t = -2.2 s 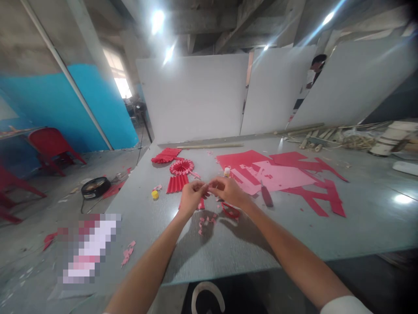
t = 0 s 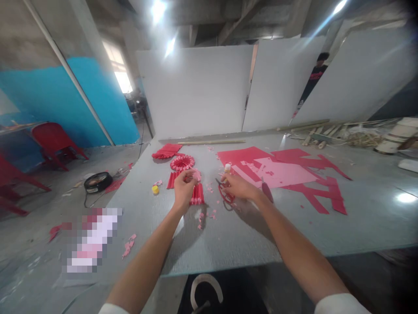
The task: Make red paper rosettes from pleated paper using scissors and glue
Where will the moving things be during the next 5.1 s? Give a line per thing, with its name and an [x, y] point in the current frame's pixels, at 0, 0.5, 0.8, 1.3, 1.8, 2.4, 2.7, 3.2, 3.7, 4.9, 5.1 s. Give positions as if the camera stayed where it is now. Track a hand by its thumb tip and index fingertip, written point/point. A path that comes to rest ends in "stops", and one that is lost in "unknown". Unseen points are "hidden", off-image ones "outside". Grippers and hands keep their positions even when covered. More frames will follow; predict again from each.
red-handled scissors: [225, 194] [223, 180] [223, 177] [215, 183] [205, 191] [210, 187] [210, 186] [210, 185] [210, 185] [218, 181] [221, 180]
small pink paper piece: [197, 176] [195, 175] [194, 176] [191, 185] [193, 187] [195, 188] hidden hidden hidden [191, 177] [195, 177]
left hand: [197, 179]/[196, 172] [196, 177]/[195, 171] [196, 177]/[194, 173] [187, 189]/[193, 189] [188, 192]/[199, 191] [190, 191]/[197, 192] [191, 193]/[198, 193] [190, 193]/[196, 194] [189, 191]/[194, 192] [187, 180]/[193, 173] [192, 180]/[195, 174]
right hand: [225, 189]/[221, 183] [218, 177]/[217, 175] [216, 172]/[218, 175] [211, 183]/[212, 181] [201, 192]/[200, 190] [207, 186]/[209, 184] [207, 188]/[209, 184] [207, 188]/[209, 183] [208, 189]/[210, 183] [213, 175]/[215, 174] [215, 177]/[218, 173]

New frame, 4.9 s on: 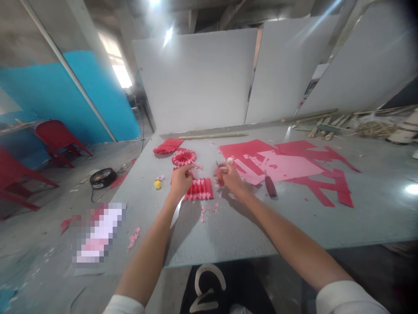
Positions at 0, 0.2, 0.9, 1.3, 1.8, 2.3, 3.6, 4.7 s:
red-handled scissors: [220, 175] [222, 175] [230, 170] [221, 175] [222, 173] [218, 177] [214, 184] [216, 183]
small pink paper piece: [193, 172] [197, 172] [213, 184] [204, 175] [208, 172] [203, 171] stops
left hand: [189, 174]/[195, 168] [193, 174]/[197, 168] [213, 184]/[216, 182] [210, 175]/[207, 169] [210, 175]/[207, 173] [204, 170]/[200, 170] [205, 172]/[204, 167] [206, 172]/[204, 166]
right hand: [215, 170]/[217, 168] [217, 171]/[220, 167] [229, 156]/[225, 169] [213, 173]/[219, 166] [215, 172]/[219, 165] [210, 175]/[216, 170] [205, 179]/[211, 177] [205, 181]/[212, 178]

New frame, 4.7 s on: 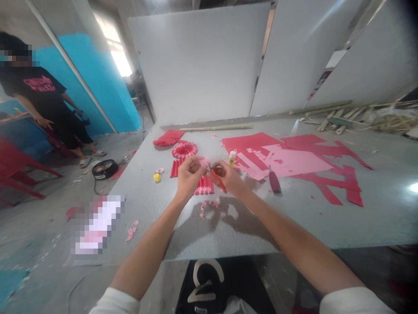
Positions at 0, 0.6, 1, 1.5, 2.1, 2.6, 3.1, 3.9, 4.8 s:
right hand: [206, 175]/[213, 172] [209, 173]/[214, 171] [209, 173]/[214, 171] [210, 174]/[214, 172] [214, 170]/[217, 174] [212, 170]/[215, 171] [209, 175]/[215, 171] stops

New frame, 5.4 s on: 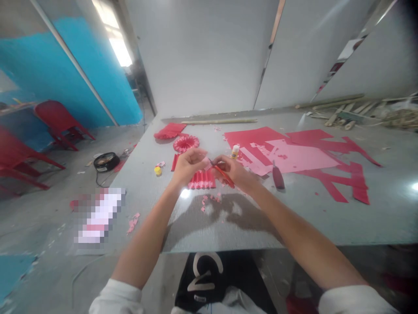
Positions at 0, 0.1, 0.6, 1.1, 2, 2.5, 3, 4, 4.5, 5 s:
left hand: [210, 161]/[208, 154] [210, 161]/[208, 155] [209, 162]/[207, 154] [207, 163]/[207, 154] [208, 168]/[206, 160] [212, 165]/[210, 169] [213, 168]/[214, 174] [213, 166]/[212, 174] [211, 165]/[208, 174] [210, 165]/[205, 172]

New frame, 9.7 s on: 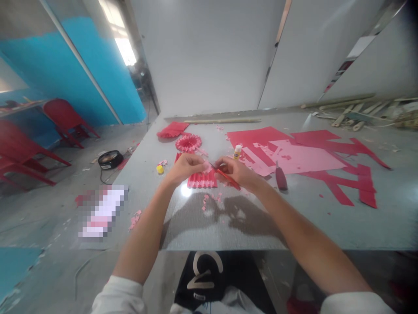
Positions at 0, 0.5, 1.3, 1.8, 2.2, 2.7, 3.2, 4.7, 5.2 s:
left hand: [210, 166]/[205, 172] [209, 168]/[204, 173] [204, 171]/[202, 174] [206, 175]/[202, 179] [207, 173]/[203, 178] [214, 168]/[213, 174] [214, 163]/[212, 170] [210, 165]/[207, 172] [206, 163]/[204, 168]
right hand: [213, 177]/[216, 171] [213, 177]/[216, 172] [213, 181]/[216, 175] [213, 187]/[215, 180] [215, 184]/[216, 176] [216, 172]/[219, 167] unknown

